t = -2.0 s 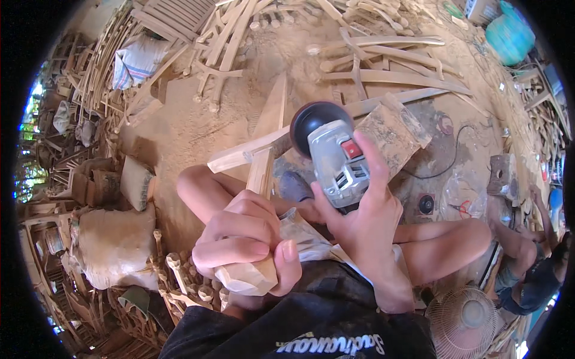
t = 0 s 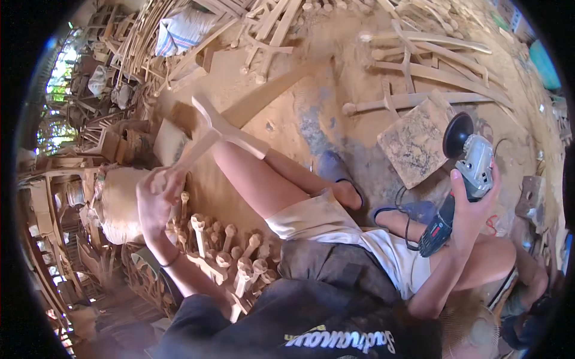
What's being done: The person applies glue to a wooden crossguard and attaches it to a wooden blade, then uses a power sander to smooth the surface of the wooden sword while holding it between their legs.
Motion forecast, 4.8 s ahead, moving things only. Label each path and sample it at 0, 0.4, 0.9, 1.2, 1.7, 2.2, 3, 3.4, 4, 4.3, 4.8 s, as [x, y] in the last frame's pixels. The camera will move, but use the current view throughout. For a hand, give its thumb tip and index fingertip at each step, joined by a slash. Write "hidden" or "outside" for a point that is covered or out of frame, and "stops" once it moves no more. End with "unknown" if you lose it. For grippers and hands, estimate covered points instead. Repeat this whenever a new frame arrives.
wooden sword with crossguard: [250, 105] [264, 125] [394, 140] [408, 139] [414, 146] stops
angle grinder with sanding disc: [469, 175] [501, 175] [502, 170] [453, 155] [407, 169] [403, 168] [401, 167] [406, 167] [409, 166] [409, 159] [397, 156]
left hand: [179, 172]/[173, 170] [191, 241]/[179, 218] [304, 190]/[305, 174] [351, 172]/[348, 168] [372, 171]/[362, 175] stops
right hand: [457, 171]/[486, 159] [492, 168]/[507, 156] [490, 168]/[511, 162] [440, 164]/[465, 143] [402, 184]/[414, 155] [397, 185]/[409, 155] [395, 184]/[408, 154] [399, 182]/[411, 154] [403, 178]/[417, 152] [404, 173]/[420, 147] [391, 171]/[407, 145]

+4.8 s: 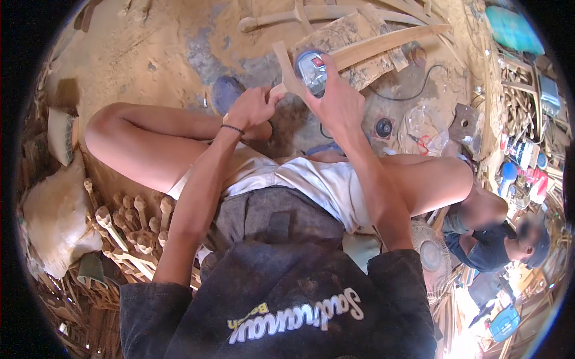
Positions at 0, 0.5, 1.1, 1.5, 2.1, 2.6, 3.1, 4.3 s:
wooden sword with crossguard: [337, 59] [340, 57] [330, 60] [330, 60] [322, 64] [332, 63] [326, 65] [302, 57]
angle grinder with sanding disc: [314, 73] [329, 75] [349, 75] [393, 59] [350, 77] [407, 59] [363, 54] [398, 66]
left hand: [281, 95]/[269, 100] [278, 95]/[266, 100] [282, 92]/[269, 97] [280, 92]/[264, 98] [281, 91]/[265, 95] [285, 91]/[269, 96] [283, 93]/[265, 99] [269, 69]/[249, 83]
right hand: [308, 92]/[328, 60] [323, 90]/[348, 66] [339, 89]/[369, 75] [381, 64]/[411, 67] [341, 92]/[370, 79] [394, 64]/[424, 67] [356, 66]/[382, 55] [386, 73]/[411, 60]

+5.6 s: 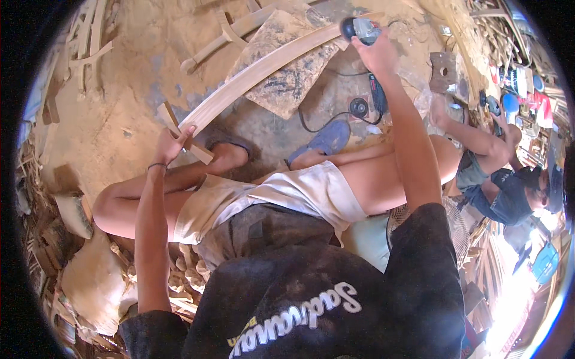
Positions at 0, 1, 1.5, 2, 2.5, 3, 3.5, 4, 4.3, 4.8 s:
wooden sword with crossguard: [241, 83] [238, 81] [237, 79] [235, 80] [235, 70] [262, 68] [270, 68] stops
angle grinder with sanding disc: [365, 32] [340, 39] [378, 22] [301, 50] [396, 24] [385, 42] [262, 110] [251, 109] [241, 105] [233, 92]
left hand: [194, 128]/[186, 141] [177, 132]/[171, 150] [171, 136]/[164, 151] [179, 129]/[172, 144] [171, 129]/[165, 145] [218, 122]/[193, 92] [225, 124]/[213, 124] stops
right hand: [353, 39]/[382, 29] [332, 49]/[361, 38] [368, 28]/[390, 31] [302, 65]/[322, 45] [384, 23]/[395, 34] [369, 46]/[403, 35] [265, 129]/[263, 91] [256, 129]/[249, 92] [245, 124]/[240, 86] [231, 110]/[237, 70]

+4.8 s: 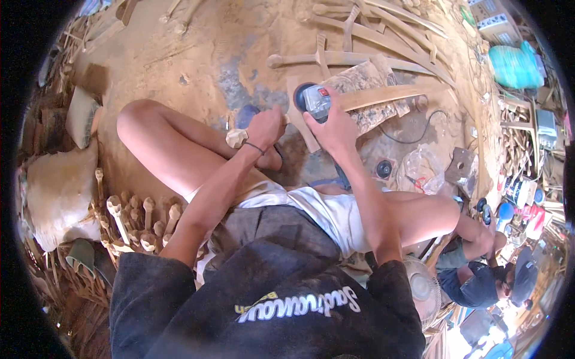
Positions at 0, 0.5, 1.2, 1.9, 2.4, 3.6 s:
wooden sword with crossguard: [341, 101] [340, 104] [330, 107] [336, 103] [330, 105] [329, 105]
angle grinder with sanding disc: [317, 102] [319, 114] [354, 108] [321, 120] [380, 114] [356, 107]
left hand: [281, 122]/[275, 116] [280, 121]/[278, 117] [278, 123]/[275, 119] [289, 125]/[277, 120] [291, 140]/[280, 123] [300, 124]/[275, 125]
right hand: [308, 115]/[329, 89] [313, 130]/[329, 101] [346, 119]/[365, 100] [316, 136]/[334, 107] [369, 122]/[390, 109] [350, 120]/[370, 105]

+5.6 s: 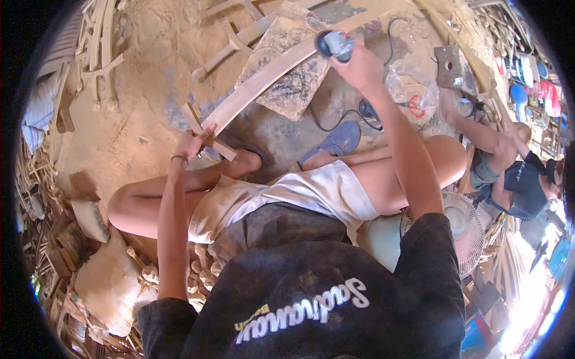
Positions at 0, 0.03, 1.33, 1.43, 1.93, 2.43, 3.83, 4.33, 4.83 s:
wooden sword with crossguard: [252, 88] [251, 87] [258, 88] [258, 87] [238, 94] [247, 88] [239, 88] [227, 93] [244, 87]
angle grinder with sanding disc: [339, 46] [343, 44] [369, 27] [365, 31] [287, 75] [370, 32] [377, 33] [323, 44] [389, 34]
left hand: [215, 125]/[206, 143] [214, 125]/[206, 144] [219, 127]/[206, 140] [219, 125]/[209, 139] [200, 133]/[190, 149] [197, 134]/[191, 149] [181, 138]/[172, 156] [176, 140]/[170, 158] [187, 137]/[176, 153]
right hand: [332, 59]/[354, 44] [337, 56]/[360, 42] [361, 37]/[385, 30] [357, 38]/[382, 28] [289, 93]/[306, 67] [361, 40]/[391, 35] [365, 42]/[391, 37] [319, 58]/[345, 43] [381, 42]/[399, 43]

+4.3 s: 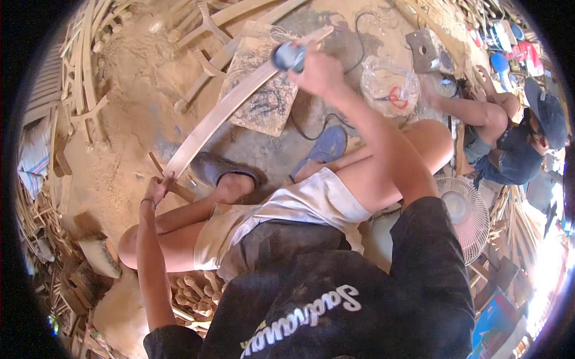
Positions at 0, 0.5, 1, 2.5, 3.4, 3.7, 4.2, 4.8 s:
wooden sword with crossguard: [214, 120] [229, 112] [217, 117] [232, 113] [246, 109] [248, 111] [245, 110] [243, 117]
angle grinder with sanding disc: [292, 58] [357, 34] [276, 86] [362, 34] [222, 147] [225, 144] [224, 140] [249, 122]
left hand: [172, 172]/[169, 189] [182, 167]/[174, 184] [177, 169]/[174, 184] [190, 165]/[184, 172] [218, 153]/[212, 148] [222, 154]/[217, 146] stops
right hand: [291, 73]/[314, 53] [350, 43]/[369, 41] [281, 101]/[295, 74] [352, 40]/[375, 40] [233, 163]/[217, 129] [236, 163]/[221, 129] [234, 159]/[224, 126] [259, 138]/[255, 103]

